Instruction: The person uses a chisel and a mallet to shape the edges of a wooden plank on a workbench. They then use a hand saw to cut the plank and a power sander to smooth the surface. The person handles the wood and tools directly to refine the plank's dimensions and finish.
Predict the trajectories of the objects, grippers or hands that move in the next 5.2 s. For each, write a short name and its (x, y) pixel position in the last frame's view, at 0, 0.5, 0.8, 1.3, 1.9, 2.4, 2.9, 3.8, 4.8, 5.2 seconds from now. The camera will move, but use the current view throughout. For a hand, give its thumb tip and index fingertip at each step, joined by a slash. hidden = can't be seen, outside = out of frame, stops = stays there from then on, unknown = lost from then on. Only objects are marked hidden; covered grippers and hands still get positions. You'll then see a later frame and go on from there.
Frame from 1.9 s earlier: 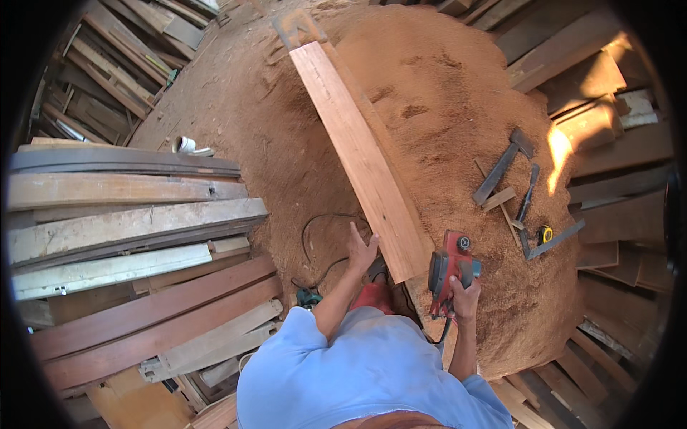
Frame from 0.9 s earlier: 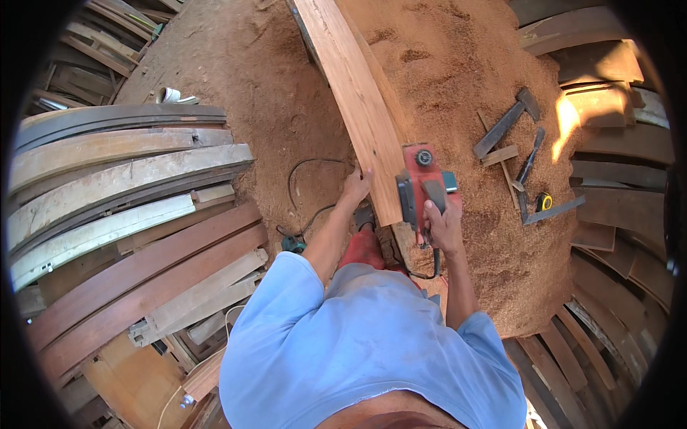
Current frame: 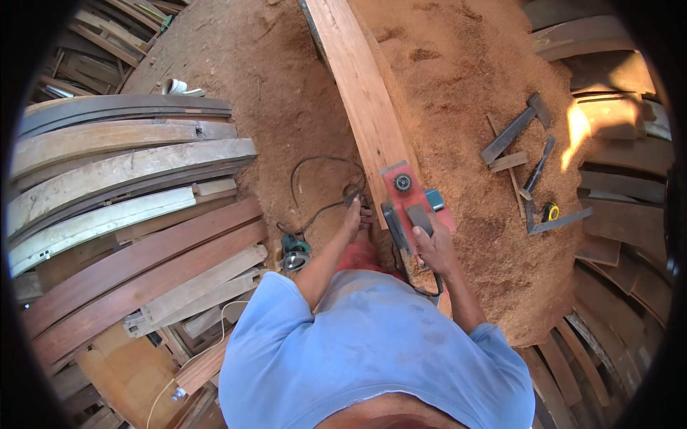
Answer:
red and teal electric hand planer: (413, 213) (397, 182) (388, 155) (406, 225) (400, 195) (398, 189) (392, 170) (370, 107) (407, 221) (364, 87)
left hand: (355, 196)/(365, 201) (353, 218)/(360, 218) (356, 206)/(363, 208) (361, 206)/(369, 205) (352, 207)/(356, 206) (354, 223)/(360, 223) (336, 208)/(337, 205) (371, 182)/(372, 179) (349, 181)/(374, 179) (370, 186)/(370, 184)
right hand: (412, 226)/(417, 223) (392, 187)/(397, 185) (388, 156)/(387, 163) (402, 237)/(406, 231) (397, 203)/(399, 206) (392, 193)/(397, 190) (386, 175)/(389, 183) (363, 100)/(370, 107) (400, 231)/(405, 228) (351, 76)/(358, 85)

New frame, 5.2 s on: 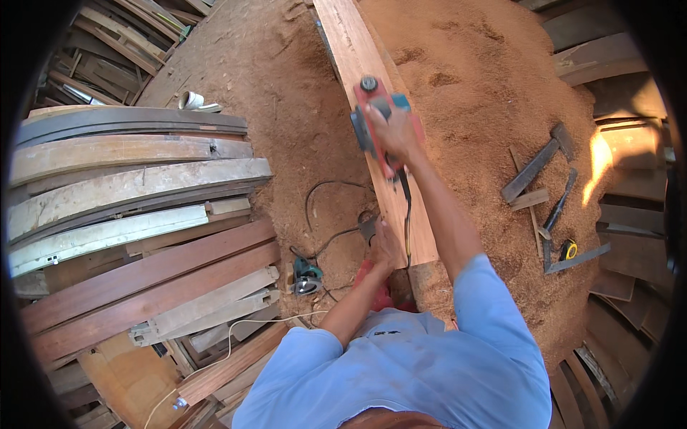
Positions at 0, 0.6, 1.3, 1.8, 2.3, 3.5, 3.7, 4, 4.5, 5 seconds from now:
red and teal electric hand planer: (381, 118) (402, 196) (375, 142) (398, 182) (416, 239) (425, 250) (431, 285) (410, 184) (372, 69) (430, 249)
left hand: (385, 221)/(385, 216) (370, 216)/(383, 209) (367, 227)/(378, 223) (362, 221)/(374, 221) (363, 215)/(377, 210) (371, 207)/(382, 201) (366, 208)/(383, 202) (369, 213)/(388, 203) (378, 218)/(382, 220) (371, 206)/(381, 203)
right hand: (367, 107)/(375, 115) (394, 207)/(399, 195) (362, 139)/(372, 135) (389, 189)/(396, 180) (408, 252)/(415, 249) (420, 267)/(423, 254) (424, 302)/(429, 292) (402, 191)/(408, 190) (358, 51)/(372, 71) (422, 264)/(426, 249)

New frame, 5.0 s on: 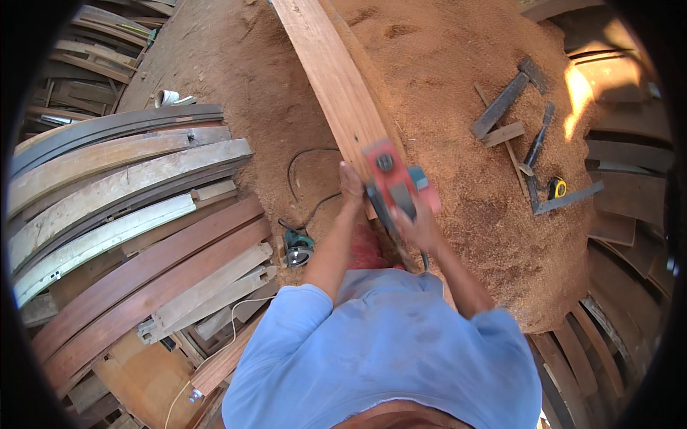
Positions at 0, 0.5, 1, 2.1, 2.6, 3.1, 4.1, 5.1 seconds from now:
red and teal electric hand planer: (399, 193) (374, 123) (346, 72) (305, 38) (374, 150) (362, 127) (409, 225) (364, 138)
left hand: (342, 163)/(354, 159) (342, 166)/(361, 161) (341, 165)/(358, 162) (361, 183)/(367, 185) (341, 175)/(366, 175) (340, 163)/(360, 160) (340, 172)/(362, 168) (341, 181)/(367, 185)
right hand: (392, 209)/(396, 194) (364, 127)/(371, 123) (332, 66)/(347, 74) (282, 32)/(303, 40) (367, 163)/(371, 156) (353, 136)/(360, 136) (403, 225)/(404, 219) (355, 145)/(360, 147)

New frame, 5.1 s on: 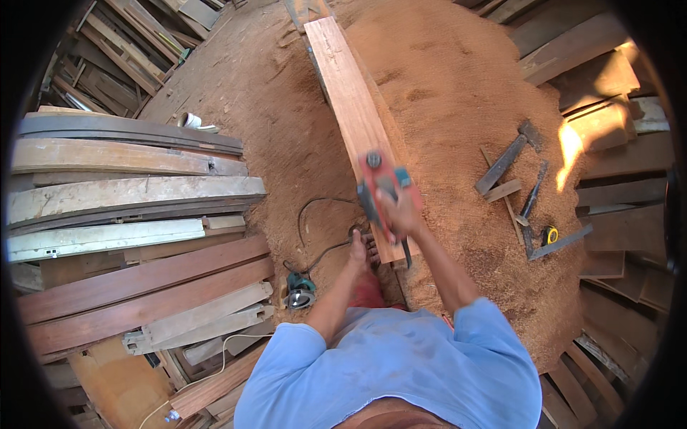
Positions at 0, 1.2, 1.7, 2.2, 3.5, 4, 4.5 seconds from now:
long light reddish wooden plank: (361, 129) (361, 129) (365, 138) (360, 139) (359, 145) (328, 93) (326, 79)
red and teal electric hand planer: (385, 190) (361, 134) (441, 283) (432, 280) (432, 291) (437, 324) (437, 324)
left hand: (355, 229)/(378, 235) (359, 231)/(378, 238) (388, 233)/(379, 234) (376, 249)/(353, 238) (359, 253)/(359, 234) (280, 210)/(312, 160) (278, 177)/(299, 132)
right hand: (378, 195)/(380, 197) (357, 127)/(361, 139) (438, 292)/(438, 292) (427, 289)/(429, 290) (423, 262)/(429, 251) (405, 203)/(405, 149) (399, 160)/(399, 116)

